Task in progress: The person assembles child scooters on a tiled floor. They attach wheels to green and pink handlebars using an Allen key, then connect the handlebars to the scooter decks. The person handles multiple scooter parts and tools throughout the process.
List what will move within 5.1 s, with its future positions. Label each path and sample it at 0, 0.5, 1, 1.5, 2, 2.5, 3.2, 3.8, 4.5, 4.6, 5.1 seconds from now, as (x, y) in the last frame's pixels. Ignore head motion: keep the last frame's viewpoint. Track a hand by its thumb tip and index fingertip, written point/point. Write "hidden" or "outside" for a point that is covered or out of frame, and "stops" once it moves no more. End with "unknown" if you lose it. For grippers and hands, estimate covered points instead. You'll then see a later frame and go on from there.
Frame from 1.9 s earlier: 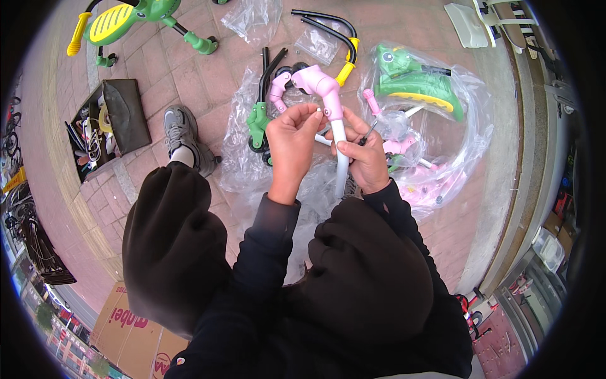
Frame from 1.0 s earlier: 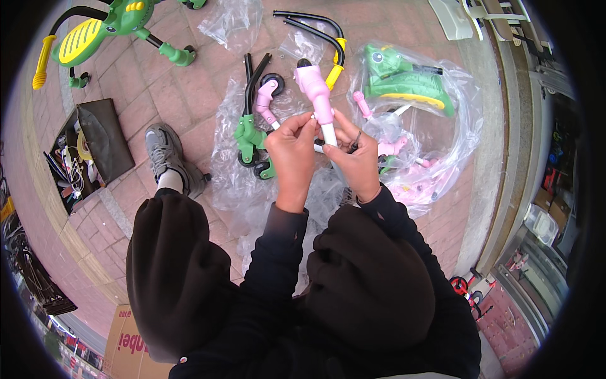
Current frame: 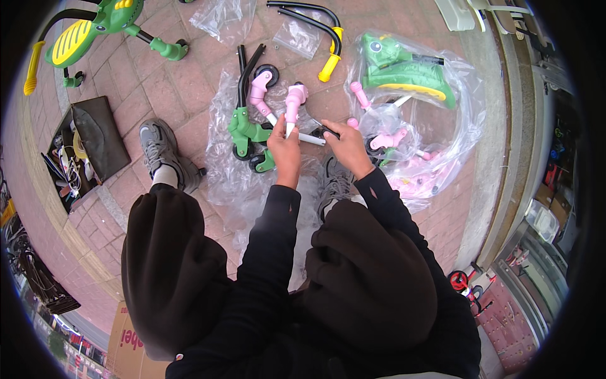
black-handled screwdriver: (328, 130) (317, 125) (315, 124) (313, 122) (312, 123) (312, 123) (313, 123) (313, 123) (311, 126) (311, 126) (306, 127)
left hand: (297, 129)/(283, 114) (290, 131)/(278, 117) (290, 130)/(279, 116) (287, 132)/(274, 117) (284, 128)/(273, 117) stops
right hand: (327, 132)/(325, 120) (321, 132)/(320, 123) (320, 127)/(318, 118) (330, 111)/(322, 118) (325, 119)/(321, 121) (323, 124)/(323, 128) (323, 121)/(323, 129) (323, 123)/(322, 125) (319, 127)/(321, 131) (317, 128)/(321, 125) (311, 128)/(315, 129)

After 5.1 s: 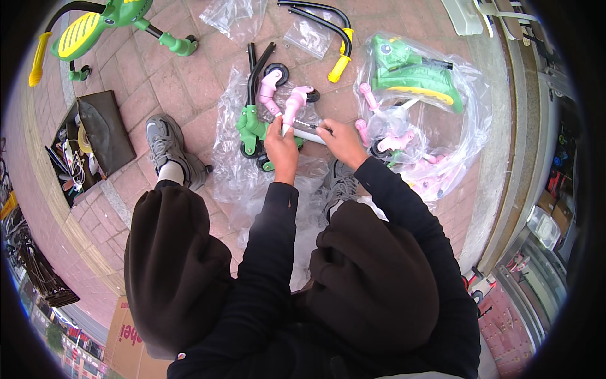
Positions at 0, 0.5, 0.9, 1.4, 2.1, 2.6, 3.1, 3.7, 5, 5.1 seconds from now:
right hand: (319, 129)/(324, 129) (316, 132)/(320, 131) (321, 128)/(321, 120) (321, 127)/(321, 129) (309, 127)/(315, 128) (309, 130)/(313, 130) (309, 126)/(310, 127) (310, 130)/(309, 132) (305, 126)/(304, 124) (308, 128)/(311, 126)

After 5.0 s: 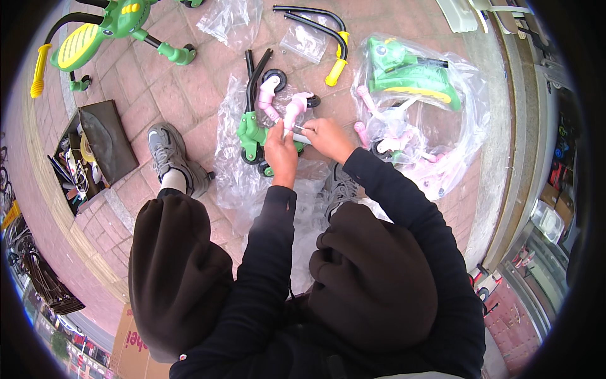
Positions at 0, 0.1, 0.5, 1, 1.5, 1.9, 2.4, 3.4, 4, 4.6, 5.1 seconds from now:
pink wheel leg with white tube: (290, 119) (291, 119) (292, 118) (311, 114) (282, 113) (287, 103) (318, 150) stops
black-handled screwdriver: (304, 129) (302, 128) (313, 125) (359, 124) (337, 96) stops
green and yellow scooter body: (411, 76) (411, 76) (411, 76) (411, 76) (411, 76) (411, 76) (411, 77) (424, 76) (399, 83) (407, 87) (388, 84)
long clear plastic bag: (408, 67) (408, 67) (408, 67) (408, 67) (408, 67) (408, 67) (409, 68) (422, 68) (417, 74) (419, 82) (400, 71)
left hand: (290, 133)/(281, 119) (292, 134)/(282, 120) (292, 130)/(284, 117) (311, 122)/(306, 108) (284, 127)/(270, 114) (296, 123)/(286, 108) (366, 100)/(369, 85) (415, 84)/(419, 82) (358, 59)/(360, 57) (394, 88)/(403, 67) (381, 52)/(376, 33)
right hand: (304, 130)/(303, 129) (308, 132)/(310, 130) (314, 131)/(315, 133) (343, 132)/(342, 122) (352, 117)/(357, 101) (438, 75)/(445, 67) (430, 73)/(444, 68) (422, 91)/(428, 88) (454, 115)/(458, 120) (458, 108)/(452, 125) (397, 112)/(424, 122)

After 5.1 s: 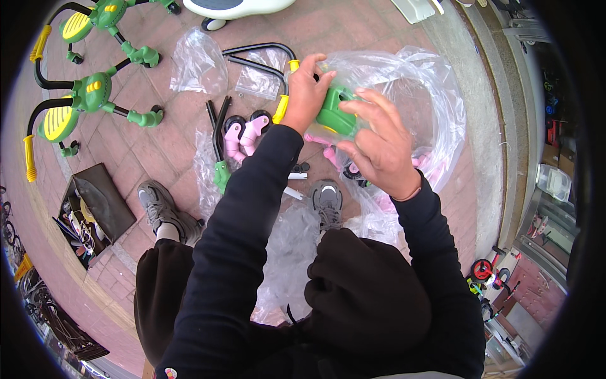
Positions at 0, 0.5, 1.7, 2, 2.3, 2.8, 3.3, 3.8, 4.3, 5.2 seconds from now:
green and yellow scooter body: (336, 109) (322, 107) (319, 134) (332, 125) (321, 129) (327, 124) (332, 117) (334, 116) (340, 140) (335, 167)
long clear plastic bag: (348, 90) (368, 109) (341, 93) (335, 87) (323, 90) (338, 88) (339, 86) (334, 91) (325, 96) (318, 145)
left hand: (329, 73)/(320, 56) (286, 58)/(277, 46) (284, 100)/(286, 89) (298, 98)/(298, 84) (287, 99)/(282, 81) (351, 168)/(352, 140) (359, 159)/(368, 132) (359, 159)/(369, 133) (375, 192)/(383, 176) (296, 113)/(295, 110)
right hand: (342, 141)/(372, 144) (370, 154)/(384, 156) (372, 106)/(365, 104) (361, 96)/(358, 90) (375, 106)/(378, 83) (373, 106)/(369, 91) (383, 104)/(382, 101) (374, 117)/(374, 120) (376, 110)/(380, 107) (357, 151)/(362, 150)

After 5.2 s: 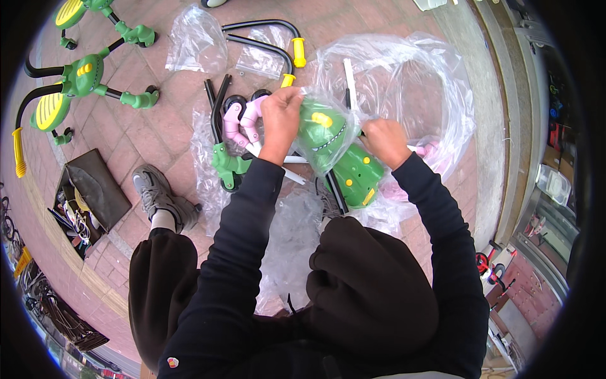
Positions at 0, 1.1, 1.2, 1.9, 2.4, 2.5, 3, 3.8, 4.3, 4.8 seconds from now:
green and yellow scooter body: (341, 152) (400, 74) (426, 56) (380, 85) (325, 37) (371, 21) (387, 30) (328, 24) stops
long clear plastic bag: (324, 128) (307, 118) (306, 75) (373, 28) stops
clear plastic wheel bag: (373, 142) (373, 142) (373, 142) (373, 142) (373, 142) (373, 142) (373, 142) (370, 140) (368, 138) (345, 116)
pink caster with black wheel: (368, 149) (368, 149) (368, 149) (368, 149) (368, 149) (368, 149) (368, 149) (368, 149) (363, 146) (353, 109)
left hand: (301, 93)/(300, 90) (281, 136)/(277, 124) (284, 81)/(284, 80) (271, 91)/(308, 88) (190, 21)/(209, 11) (204, 36)/(207, 31) (262, 116)/(257, 108) (341, 155)/(339, 145) (333, 137)/(338, 134) (316, 115)/(315, 108)
right hand: (364, 136)/(368, 136) (440, 132)/(441, 137) (443, 133)/(443, 139) (399, 143)/(402, 132) (385, 116)/(386, 109) (393, 104)/(394, 108) (365, 55)/(368, 62) (397, 150)/(395, 140) (386, 134)/(384, 127) (324, 149)/(322, 142)

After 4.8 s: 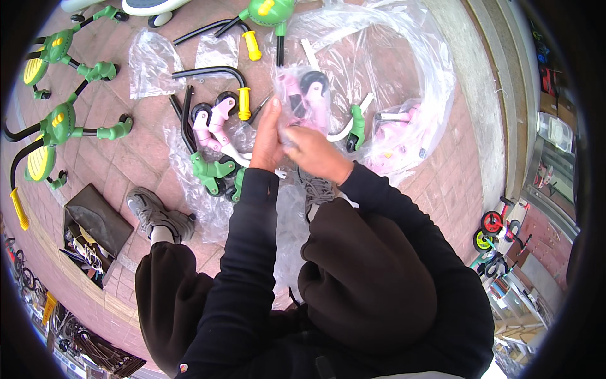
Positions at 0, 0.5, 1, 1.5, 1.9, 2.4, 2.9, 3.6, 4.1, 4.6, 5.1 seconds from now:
clear plastic wheel bag: (303, 99) (281, 97) (283, 117) (308, 71) (355, 85) stops
pink caster with black wheel: (314, 90) (289, 84) (295, 120) (306, 68) stops
pink caster with black wheel: (299, 110) (272, 99) (269, 112) (267, 132) (268, 134) (289, 112) (284, 98) stops
small clear bag of screws: hidden hidden hidden (293, 144) (293, 144) (305, 120) (294, 119) (274, 114) (275, 120) (276, 119) (283, 124)
left hand: (279, 104)/(281, 96) (266, 121)/(259, 112) (241, 104)/(254, 97) (230, 116)/(235, 111) (257, 131)/(242, 126) (279, 106)/(272, 100) (268, 131)/(273, 104) (268, 117)/(277, 109) (266, 118)/(278, 107) (280, 125)/(280, 129) (285, 133)/(286, 138)
right hand: (293, 138)/(291, 131) (292, 62)/(294, 66) (288, 96)/(286, 95) (361, 58)/(357, 55) (346, 99)/(345, 91) (316, 117)/(315, 115) (304, 95)/(302, 96) (282, 126)/(283, 108) (285, 129)/(287, 125) (286, 127)/(291, 127) (288, 123)/(292, 123)

